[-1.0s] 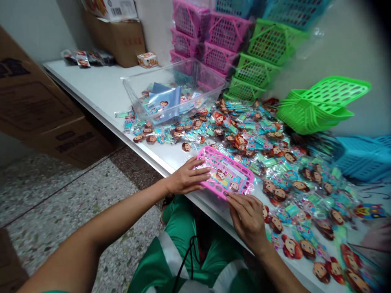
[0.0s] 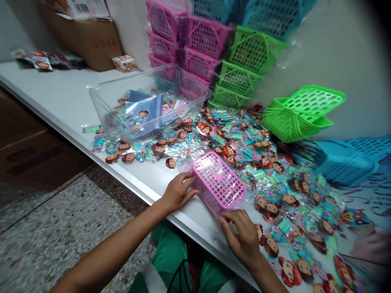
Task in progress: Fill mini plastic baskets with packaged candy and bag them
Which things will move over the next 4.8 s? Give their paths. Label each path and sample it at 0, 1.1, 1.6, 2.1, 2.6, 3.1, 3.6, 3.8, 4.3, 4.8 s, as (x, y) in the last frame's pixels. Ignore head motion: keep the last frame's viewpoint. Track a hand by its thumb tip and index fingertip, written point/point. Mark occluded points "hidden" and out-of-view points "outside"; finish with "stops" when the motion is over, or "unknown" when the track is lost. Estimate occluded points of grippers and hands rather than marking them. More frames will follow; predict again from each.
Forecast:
pink lidded basket in clear plastic bag: (218, 183) (220, 183) (229, 188) (227, 208) (230, 216) (223, 213) stops
left hand: (197, 193)/(197, 180) (203, 176)/(196, 176) (222, 206)/(219, 179) (230, 235)/(244, 226) (207, 208)/(206, 189) (196, 187)/(198, 181) (199, 178)/(198, 171) (205, 171)/(203, 180) (206, 173)/(204, 175) (204, 172)/(201, 169)
right hand: (227, 222)/(226, 219) (241, 184)/(237, 173) (228, 205)/(226, 188) unknown

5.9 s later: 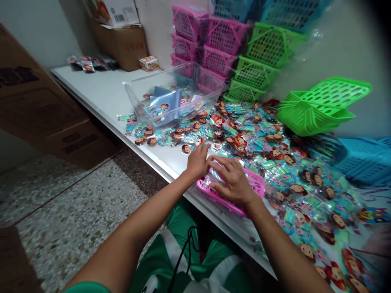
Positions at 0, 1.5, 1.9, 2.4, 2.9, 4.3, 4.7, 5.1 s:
left hand: (214, 156)/(212, 147) (224, 212)/(244, 178) (222, 210)/(244, 181) (234, 205)/(246, 178) (235, 208)/(247, 177) (238, 204)/(236, 166) (221, 160)/(221, 155) (219, 156)/(217, 158)
right hand: (210, 182)/(210, 162) (239, 218)/(235, 206) (239, 214)/(233, 206) (252, 216)/(260, 200) (246, 192)/(259, 177) (240, 175)/(241, 167) (248, 172)/(241, 169) (245, 169)/(241, 173)

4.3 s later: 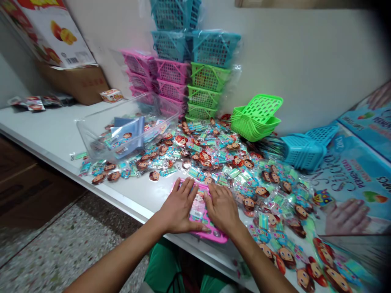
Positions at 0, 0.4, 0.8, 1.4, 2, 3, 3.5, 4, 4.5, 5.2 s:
pink lidded basket in clear plastic bag: (203, 212) (200, 212) (198, 211) (199, 212) (199, 215) (200, 212) (209, 210) (202, 202) (200, 200) (199, 190)
left hand: (206, 232)/(201, 186) (184, 184)/(186, 177) (184, 180)/(184, 181) (182, 180)/(184, 177) (180, 193)/(181, 178) (183, 240)/(196, 219) (204, 227)/(217, 198) (207, 227)/(216, 194) (190, 190)/(197, 176) (190, 179)/(193, 178)
right hand: (206, 195)/(207, 185) (213, 190)/(208, 187) (211, 187)/(210, 191) (211, 189)/(208, 188) (210, 191)/(209, 190) (230, 189)/(225, 181) (252, 226)/(258, 206) (235, 195)/(230, 191) (228, 192)/(223, 195) (226, 189)/(224, 185)

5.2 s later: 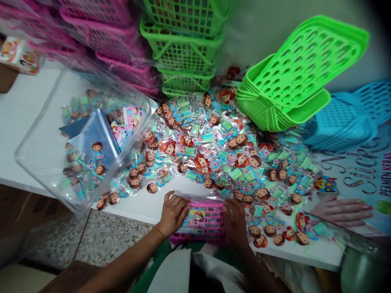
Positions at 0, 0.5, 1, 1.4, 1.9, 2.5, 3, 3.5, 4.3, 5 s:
pink lidded basket in clear plastic bag: (199, 221) (199, 219) (199, 216) (201, 219) (205, 220) (203, 221) (203, 225) (209, 230) (206, 248) (204, 248)
left hand: (188, 208)/(191, 204) (190, 205)/(189, 206) (191, 199)/(189, 197) (202, 198)/(207, 189) (210, 208)/(217, 194) (200, 234)/(206, 205) (203, 235)/(207, 206) (211, 239)/(208, 211) (167, 244)/(168, 221) (175, 241)/(165, 227)
right hand: (226, 210)/(224, 203) (216, 204)/(212, 204) (213, 200)/(209, 200) (212, 201)/(209, 203) (218, 203)/(213, 199) (222, 203)/(214, 199) (234, 201)/(225, 195) (237, 239)/(233, 227) (225, 261)/(226, 249) (206, 258)/(196, 257)

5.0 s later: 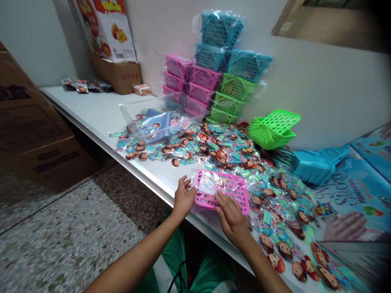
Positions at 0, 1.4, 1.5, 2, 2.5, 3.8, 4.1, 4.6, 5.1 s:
left hand: (193, 186)/(188, 174) (226, 197)/(228, 177) (226, 198)/(227, 176) (226, 197)/(224, 172) (227, 197)/(227, 175) (229, 196)/(226, 175) (225, 182)/(222, 171) (215, 171)/(214, 171) (213, 168)/(212, 169)
right hand: (219, 211)/(214, 195) (240, 176)/(237, 178) (240, 176)/(235, 178) (240, 175)/(235, 180) (242, 177)/(236, 179) (229, 171)/(226, 172) (224, 172)/(221, 175) stops

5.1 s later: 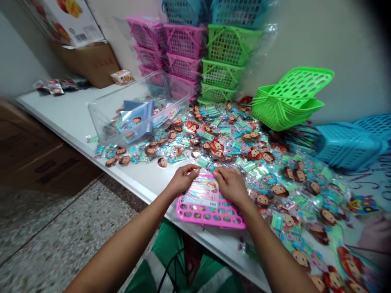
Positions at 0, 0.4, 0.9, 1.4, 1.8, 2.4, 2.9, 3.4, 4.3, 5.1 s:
left hand: (200, 169)/(201, 169) (191, 168)/(193, 160) (193, 165)/(194, 165) (184, 181)/(182, 170) (173, 176)/(174, 165) (226, 224)/(221, 179) unknown
right hand: (215, 172)/(214, 174) (221, 171)/(220, 161) (220, 172)/(221, 164) (221, 172)/(222, 168) (221, 173)/(222, 168) (233, 177)/(231, 163) (247, 190)/(237, 173) (278, 197)/(266, 183) (251, 180)/(242, 182) (236, 175)/(231, 185)

